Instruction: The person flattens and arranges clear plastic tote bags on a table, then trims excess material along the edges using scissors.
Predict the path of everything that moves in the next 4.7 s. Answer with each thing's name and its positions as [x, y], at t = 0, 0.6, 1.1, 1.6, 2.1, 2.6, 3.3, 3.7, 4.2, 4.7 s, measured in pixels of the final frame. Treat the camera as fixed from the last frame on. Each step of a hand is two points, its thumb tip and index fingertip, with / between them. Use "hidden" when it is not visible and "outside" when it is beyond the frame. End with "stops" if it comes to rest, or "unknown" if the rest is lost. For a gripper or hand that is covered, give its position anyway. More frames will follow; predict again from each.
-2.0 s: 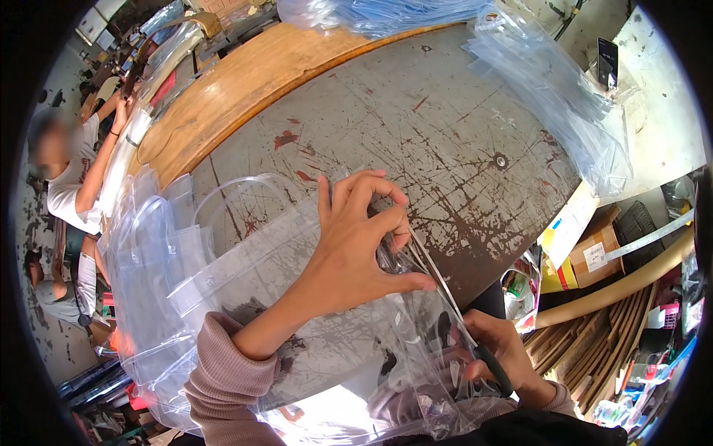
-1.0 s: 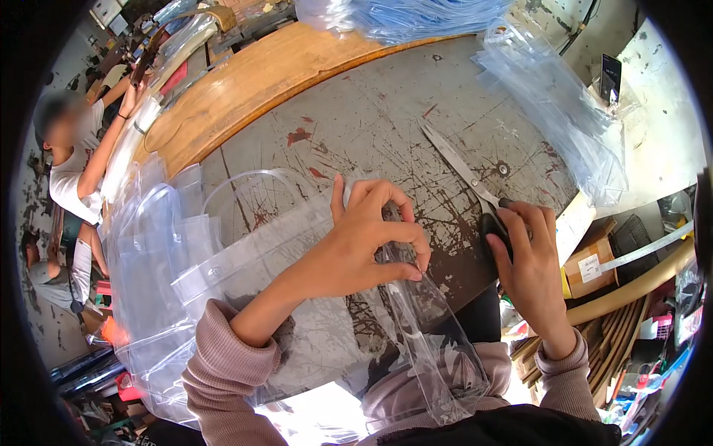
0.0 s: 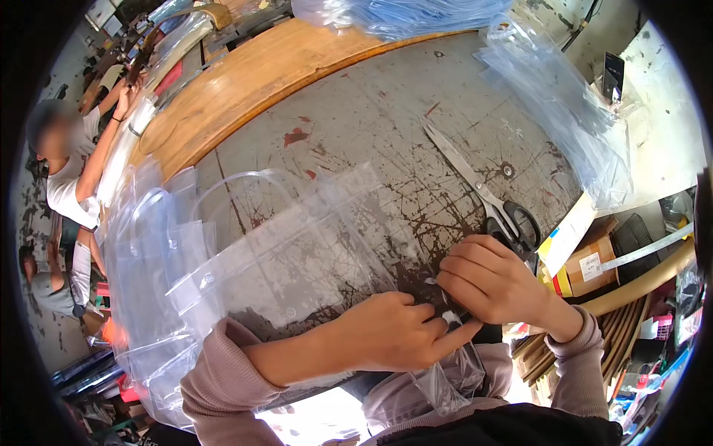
black-handled scissors: [486, 195] [486, 195] [487, 193] [521, 238] [461, 323] stops
clear plastic tote bag: [325, 303] [321, 303] [326, 299] [331, 315] [335, 323] [332, 321] [331, 327] [333, 327] stops
left hand: [430, 338]/[462, 326] [428, 344]/[461, 330] [405, 262]/[423, 229] [403, 270]/[412, 263] [423, 281]/[434, 240] [404, 248]/[357, 218] [415, 240]/[371, 218] [416, 239]/[371, 217] [397, 225]/[374, 207] [400, 231]/[379, 229]
right hand: [460, 296]/[450, 276] [414, 104]/[422, 91] [517, 251]/[523, 206] [535, 285]/[541, 226] [464, 387]/[452, 337] [460, 384]/[456, 335] [457, 388]/[455, 333] [470, 384]/[454, 337] [466, 385]/[452, 336] [466, 391]/[450, 337]

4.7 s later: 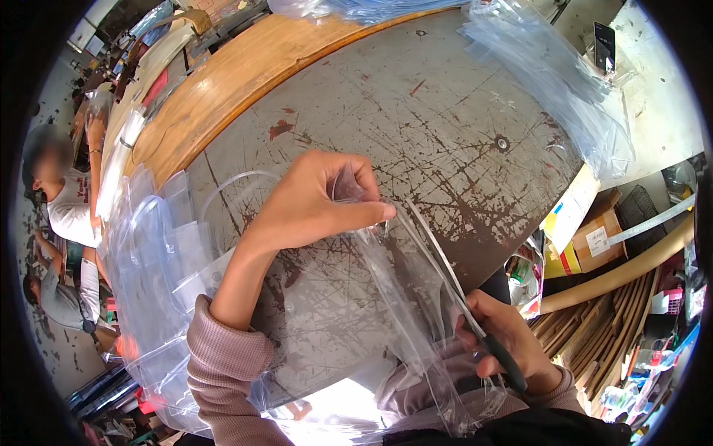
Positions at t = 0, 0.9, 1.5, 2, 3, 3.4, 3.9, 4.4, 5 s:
black-handled scissors: [465, 309] [477, 176] [473, 181] [473, 181] [473, 181] [473, 181] [473, 181] [474, 184] [486, 304]
clear plastic tote bag: [332, 314] [329, 313] [325, 306] [325, 282] [328, 296] [329, 292] [332, 311] [338, 313] [341, 318]
left hand: [390, 213]/[369, 213] [376, 229]/[347, 216] [376, 226]/[349, 212] [426, 296]/[438, 279] [444, 337]/[453, 326] [432, 335]/[440, 326] [382, 259]/[389, 227] [389, 246]/[394, 228] [394, 252]/[394, 237]
right hand: [472, 379]/[454, 322] [497, 231]/[511, 180] [457, 290]/[449, 277] [450, 267]/[446, 247] [544, 132]/[555, 119] [436, 286]/[434, 256] [439, 281]/[458, 273] [504, 226]/[507, 181] [498, 380]/[470, 318]

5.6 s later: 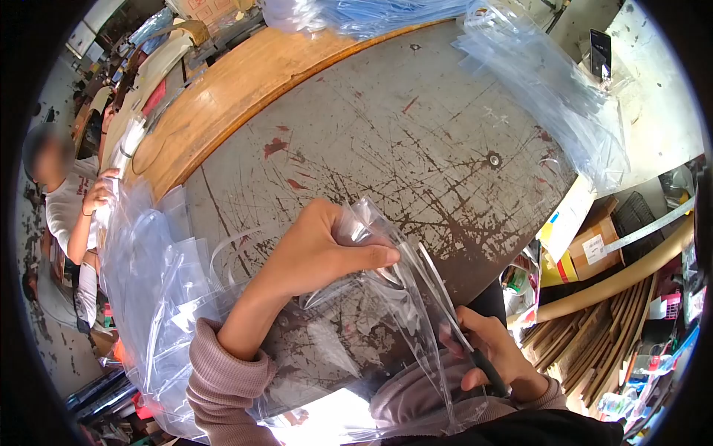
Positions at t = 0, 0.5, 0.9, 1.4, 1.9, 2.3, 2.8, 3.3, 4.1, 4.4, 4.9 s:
black-handled scissors: [456, 323] [453, 323] [452, 325] [452, 325] [452, 326] [454, 324] [454, 323] [453, 323] [456, 325] [453, 324] [472, 300]
left hand: [387, 260]/[378, 256] [393, 258]/[385, 253] [395, 259]/[383, 254] [397, 258]/[390, 253] [398, 263]/[391, 258] [395, 261]/[386, 255] [399, 271]/[390, 259] [401, 275]/[394, 263] [409, 281]/[399, 268] [408, 282]/[399, 267] [409, 287]/[401, 271]
right hand: [464, 395]/[446, 336] [447, 397]/[447, 334] [463, 397]/[445, 338] [475, 397]/[443, 336] [466, 392]/[442, 338] [456, 393]/[444, 340] [461, 391]/[441, 336] [453, 388]/[441, 328] [451, 386]/[439, 321] [445, 384]/[438, 324] [458, 380]/[449, 317]

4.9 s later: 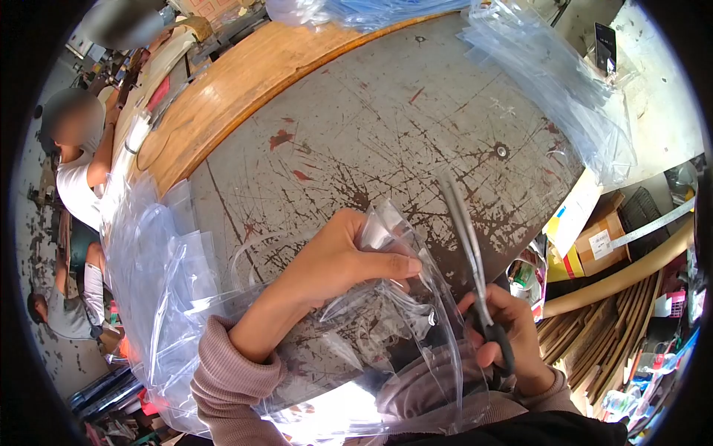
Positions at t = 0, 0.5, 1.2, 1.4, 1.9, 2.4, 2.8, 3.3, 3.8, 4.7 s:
black-handled scissors: [480, 292] [499, 166] [492, 150] stops
clear plastic tote bag: [342, 346] [326, 322] [390, 249] [380, 228] [395, 207] [393, 186] [395, 182] [389, 203] [529, 167] [452, 198]
left hand: [417, 278]/[408, 263] [384, 203]/[354, 191] [408, 140]/[364, 57] [456, 380]/[420, 310] [356, 370]/[304, 353] [431, 307]/[406, 263] [429, 307]/[406, 264] [340, 356]/[325, 340] [359, 394]/[294, 345] [529, 337]/[536, 303]
right hand: [465, 374]/[457, 310] [517, 206]/[528, 180] [541, 237]/[537, 210] [540, 210]/[538, 197] [555, 211]/[566, 178] [445, 276]/[461, 190] [475, 233]/[495, 166] [520, 178]/[509, 158] [448, 336]/[442, 298] [568, 292]/[570, 283]

